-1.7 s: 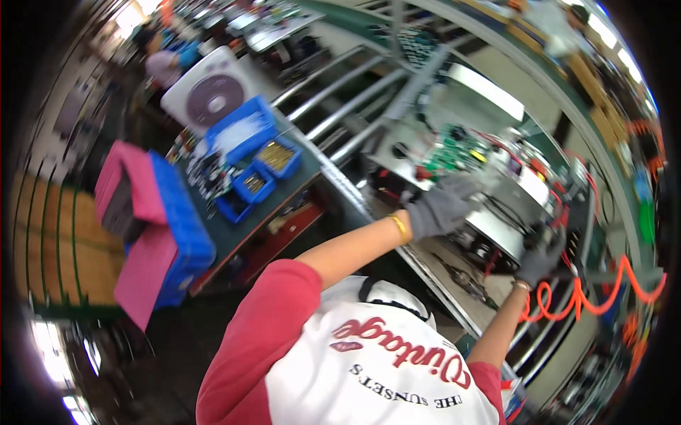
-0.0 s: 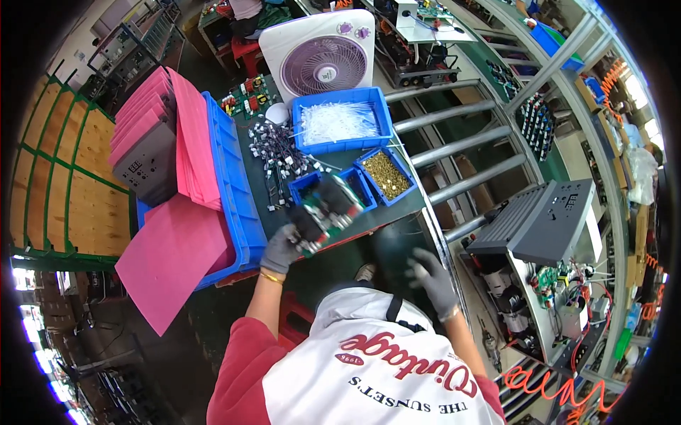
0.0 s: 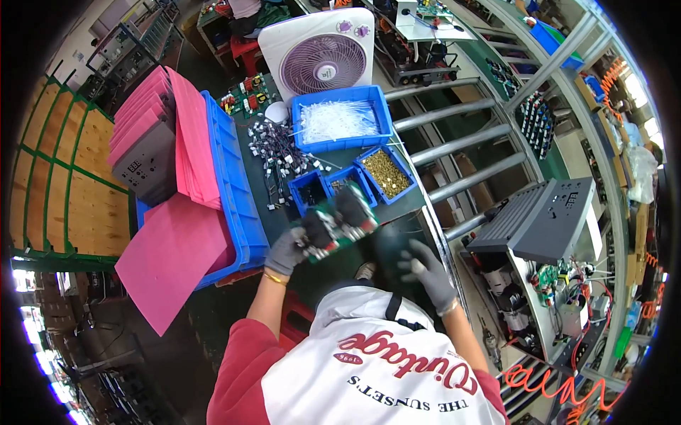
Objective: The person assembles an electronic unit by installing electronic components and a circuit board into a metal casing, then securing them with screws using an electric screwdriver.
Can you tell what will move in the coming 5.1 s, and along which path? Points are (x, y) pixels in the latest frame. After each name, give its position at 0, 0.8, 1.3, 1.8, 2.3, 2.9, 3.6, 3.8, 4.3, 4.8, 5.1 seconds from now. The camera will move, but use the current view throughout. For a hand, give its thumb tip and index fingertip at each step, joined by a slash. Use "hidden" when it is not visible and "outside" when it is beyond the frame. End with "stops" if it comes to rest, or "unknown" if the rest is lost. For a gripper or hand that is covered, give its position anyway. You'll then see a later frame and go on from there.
green circuit board with black relays: (354, 212) (408, 242) (410, 253) (442, 273) (501, 328) (562, 330) stops
green circuit board with black relays: (317, 236) (369, 231) (320, 183) stops
pneumatic screwdriver: (491, 340) (491, 340) (491, 340) (491, 340) (491, 340) (491, 340) (484, 336) (477, 345) (474, 344) (489, 326) (490, 325)
left hand: (302, 230)/(320, 218) (373, 240)/(368, 218) (321, 179)/(320, 172) (311, 175)/(299, 159) (478, 324)/(482, 308) (548, 317)/(553, 304) (467, 299)/(471, 292) (435, 247)/(435, 239) (378, 172)/(378, 166) (377, 164)/(378, 166) (367, 163)/(378, 163)
right hand: (413, 261)/(410, 245) (403, 245)/(413, 236) (428, 243)/(410, 239) (456, 282)/(450, 267) (497, 332)/(498, 313) (551, 333)/(556, 329) (482, 354)/(491, 345) (472, 365)/(479, 357) (465, 364)/(468, 355) (480, 353)/(476, 339) (481, 353)/(478, 335)

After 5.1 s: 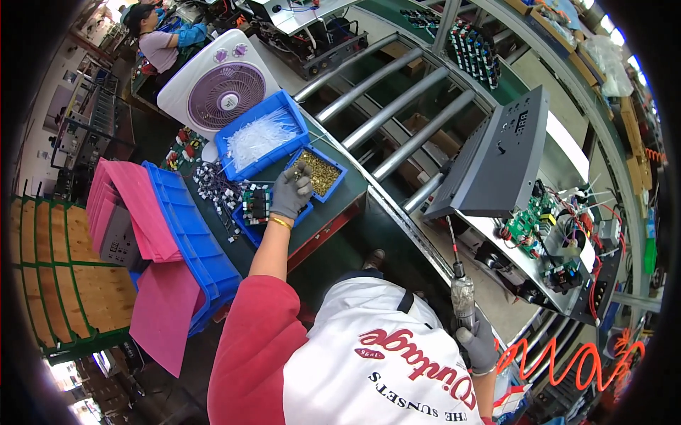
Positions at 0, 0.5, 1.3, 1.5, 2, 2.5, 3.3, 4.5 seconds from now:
pneumatic screwdriver: (463, 299) (465, 308) (501, 365) (502, 369) (511, 369) (512, 364) (542, 353) (551, 356)
handful of brass screws: (301, 176) (319, 186) hidden hidden hidden hidden hidden hidden
left hand: (292, 169)/(302, 165) (311, 176)/(325, 171) (521, 281)/(516, 290) (533, 282)/(529, 289) (539, 281)/(535, 291) (544, 279)/(535, 290) (551, 263)/(541, 256) (554, 265)/(548, 259)
right hand: (459, 333)/(459, 309) (473, 342)/(461, 316) (500, 388)/(478, 369) (501, 391)/(480, 373) (510, 389)/(488, 376) (512, 382)/(490, 374) (539, 368)/(519, 354) (549, 371)/(528, 362)

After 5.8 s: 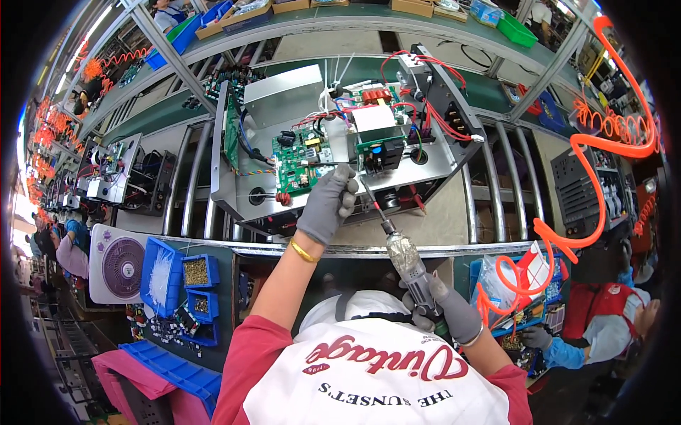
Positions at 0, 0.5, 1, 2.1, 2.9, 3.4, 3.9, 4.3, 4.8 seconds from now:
pneumatic screwdriver: (405, 261) (405, 263) (409, 259) (408, 254) (404, 254) (401, 251) (401, 250) (399, 241) (402, 236)
left hand: (341, 167)/(353, 175) (341, 163)/(354, 174) (349, 166)/(359, 165) (342, 155)/(359, 161) (352, 156)/(364, 165) (348, 152)/(365, 163) (351, 151)/(366, 163) (345, 164)/(365, 175) (359, 209)/(372, 203)
right hand: (441, 276)/(404, 288) (440, 279)/(402, 289) (446, 275)/(406, 282) (444, 274)/(406, 281) (442, 269)/(401, 282) (435, 266)/(397, 276) (433, 271)/(397, 274) (431, 256)/(394, 265) (446, 244)/(392, 268)

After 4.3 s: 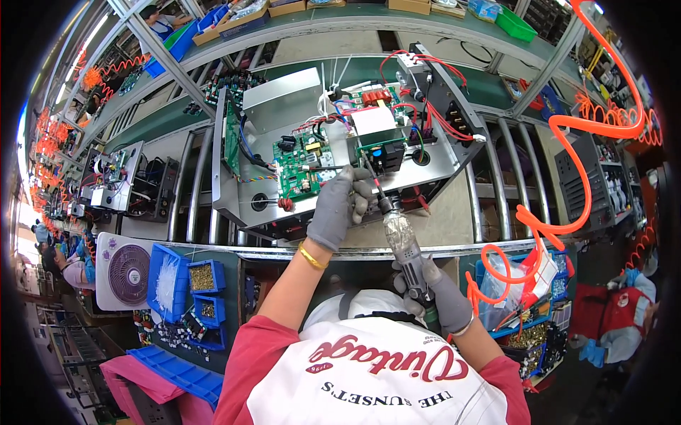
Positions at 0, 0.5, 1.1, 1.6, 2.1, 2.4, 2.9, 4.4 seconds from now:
pneumatic screwdriver: (402, 243) (405, 239) (406, 269) (407, 275) (409, 272) (406, 273) (401, 262) (392, 252)
left hand: (346, 167)/(367, 178) (362, 212)/(375, 205) (348, 193)/(361, 189) (347, 187)/(363, 194) (347, 185)/(360, 194) (347, 183)/(362, 194) (355, 184)/(368, 195) (356, 220)/(366, 215)
right hand: (435, 259)/(398, 268) (449, 246)/(395, 272) (438, 281)/(402, 292) (438, 288)/(403, 297) (442, 285)/(405, 294) (436, 285)/(402, 294) (426, 272)/(396, 285) (419, 258)/(383, 270)

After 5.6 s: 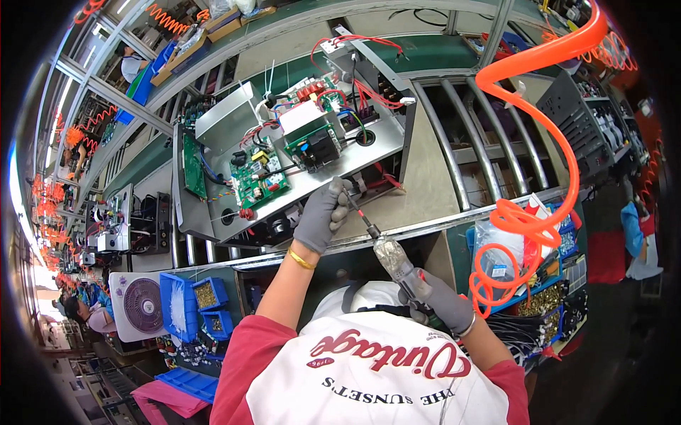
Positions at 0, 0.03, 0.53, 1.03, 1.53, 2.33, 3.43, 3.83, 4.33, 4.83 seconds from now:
pneumatic screwdriver: (395, 262) (395, 261) (411, 245) (434, 238) (440, 242) (430, 246) (387, 230) stops
left hand: (333, 178)/(349, 187) (335, 177)/(350, 187) (353, 158)/(363, 161) (361, 123)/(354, 128) (358, 136)/(354, 129) (367, 139)/(369, 140) (347, 139)/(344, 140) stops
right hand: (415, 275)/(398, 287) (414, 274)/(400, 284) (437, 256)/(412, 274) (467, 249)/(431, 258) (467, 249)/(437, 261) (458, 256)/(424, 265) (406, 232)/(386, 254) (404, 233)/(384, 252) (407, 226)/(382, 242) (411, 225)/(386, 241)

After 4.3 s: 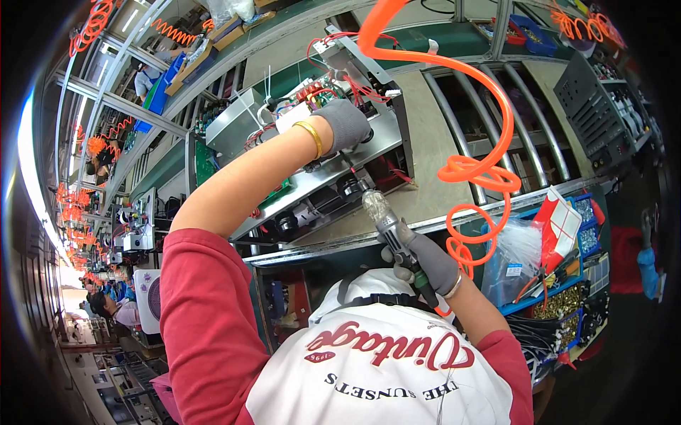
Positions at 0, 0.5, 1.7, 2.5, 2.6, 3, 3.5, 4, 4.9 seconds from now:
pneumatic screwdriver: (384, 222) (386, 222) (383, 222) (382, 224) (382, 223) (382, 222) (382, 222) (381, 222) (405, 250)
left hand: (345, 139)/(345, 136) (345, 141)/(346, 137) (344, 139)/(346, 138) (343, 142)/(346, 142) (342, 141)/(346, 141) (341, 141)/(344, 140) (344, 141)/(346, 139) (345, 140)/(346, 134) (360, 127)/(366, 126)
right hand: (404, 223)/(382, 240) (408, 222)/(385, 239) (403, 225)/(383, 240) (402, 225)/(382, 242) (402, 224)/(381, 241) (403, 221)/(383, 247) (404, 223)/(380, 239) (400, 225)/(378, 241) (418, 277)/(420, 260)

